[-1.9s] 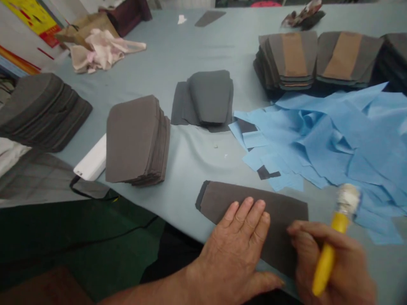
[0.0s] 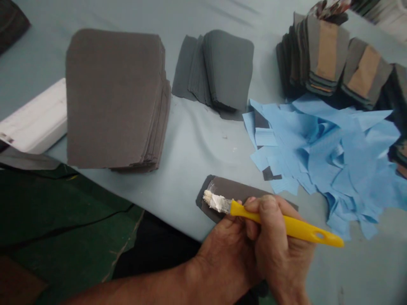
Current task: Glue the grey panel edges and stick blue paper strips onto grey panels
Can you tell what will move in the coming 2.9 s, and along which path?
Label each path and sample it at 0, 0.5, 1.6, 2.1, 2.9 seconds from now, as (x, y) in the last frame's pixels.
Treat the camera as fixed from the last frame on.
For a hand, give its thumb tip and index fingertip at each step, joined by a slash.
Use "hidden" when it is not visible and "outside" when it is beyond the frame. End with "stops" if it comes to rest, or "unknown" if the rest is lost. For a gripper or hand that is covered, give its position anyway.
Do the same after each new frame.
yellow-handled glue brush: (270, 219) (272, 213) (293, 217) outside (388, 286)
left hand: (270, 238)/(276, 211) (273, 243)/(283, 213) (282, 268)/(280, 217) (275, 261)/(269, 212) (264, 255)/(271, 213)
right hand: (263, 193)/(248, 212) (265, 190)/(249, 206) (295, 193)/(267, 208) outside/(406, 283) (406, 267)/(349, 265)

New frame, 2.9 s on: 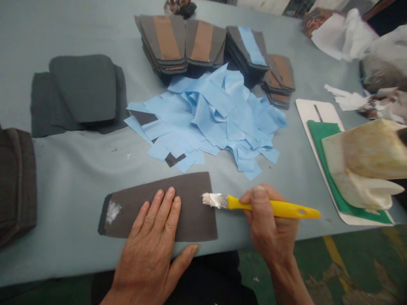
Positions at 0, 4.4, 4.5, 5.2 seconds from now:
yellow-handled glue brush: (261, 207) (228, 259) (206, 252) (136, 243)
blue paper strip: hidden (151, 250) (143, 260) (109, 252)
left hand: (192, 240)/(180, 199) (125, 250)/(168, 205) (121, 260)/(167, 205) (103, 254)/(146, 239)
right hand: (257, 185)/(245, 205) (173, 277)/(193, 263) (157, 260)/(176, 247) (115, 243)/(120, 252)

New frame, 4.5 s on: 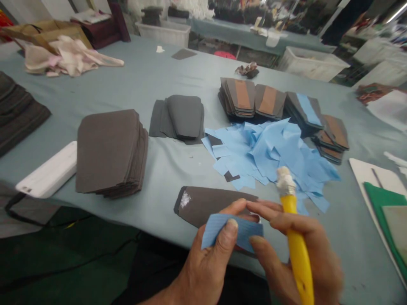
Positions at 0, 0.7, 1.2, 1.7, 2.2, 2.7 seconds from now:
yellow-handled glue brush: (296, 237) (237, 217) (217, 196) (212, 192) stops
blue paper strip: (233, 232) (206, 219) (206, 210) (209, 207) stops
left hand: (229, 223)/(239, 205) (208, 218)/(224, 223) (194, 239)/(197, 224) (190, 238)/(195, 224) stops
right hand: (251, 233)/(264, 231) (215, 214)/(221, 220) (202, 200)/(206, 202) (198, 197)/(202, 199) stops

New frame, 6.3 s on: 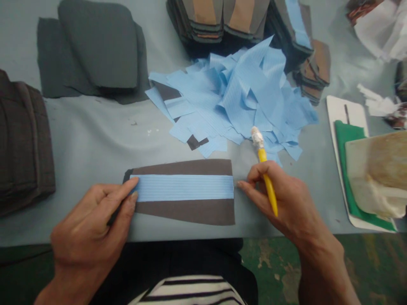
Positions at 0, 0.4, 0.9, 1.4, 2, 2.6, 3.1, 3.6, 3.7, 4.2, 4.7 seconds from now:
yellow-handled glue brush: (265, 170) (214, 166) (206, 155) (237, 150) (214, 182) (214, 182) (215, 178) (216, 179) (220, 181) (323, 207) (331, 236)
blue paper strip: (182, 187) (178, 190) (178, 189) (183, 188) (181, 191) (180, 192) (178, 192) (173, 190) (175, 190) (182, 192) (182, 192)
left hand: (131, 198)/(135, 179) (132, 198)/(138, 180) (130, 197)/(137, 181) (128, 199)/(136, 181) (122, 199)/(129, 183) (179, 230)/(172, 194) (137, 224)/(131, 195) (180, 211)/(188, 202) (179, 211)/(187, 202) (176, 214)/(184, 202) (241, 274)/(239, 226)
right hand: (244, 182)/(251, 184) (195, 176)/(191, 186) (196, 164)/(194, 172) (226, 158)/(225, 166) (203, 190)/(202, 196) (200, 191)/(200, 196) (199, 188)/(201, 194) (201, 188)/(199, 195) (203, 190)/(199, 195) (273, 203)/(278, 216) (266, 225)/(275, 249)

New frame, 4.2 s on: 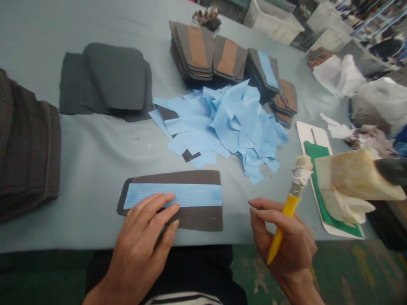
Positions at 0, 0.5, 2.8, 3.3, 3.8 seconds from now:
yellow-handled glue brush: (289, 208) (294, 230) hidden hidden (278, 228)
left hand: (171, 218)/(179, 207) (226, 268)/(226, 226) unknown
right hand: (254, 207)/(257, 217) (247, 225)/(253, 243) unknown

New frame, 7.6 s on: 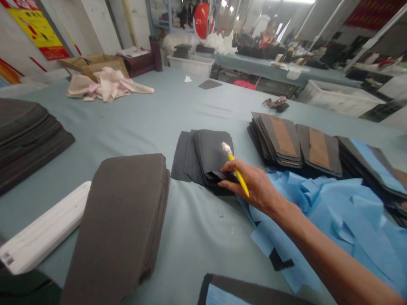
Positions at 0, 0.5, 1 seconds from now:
yellow-handled glue brush: (236, 169) (237, 172) (297, 192)
dark grey fabric panel: (215, 152) (213, 153) (246, 197)
right hand: (221, 183)/(225, 173) (222, 180)/(226, 175) (264, 187)/(273, 186)

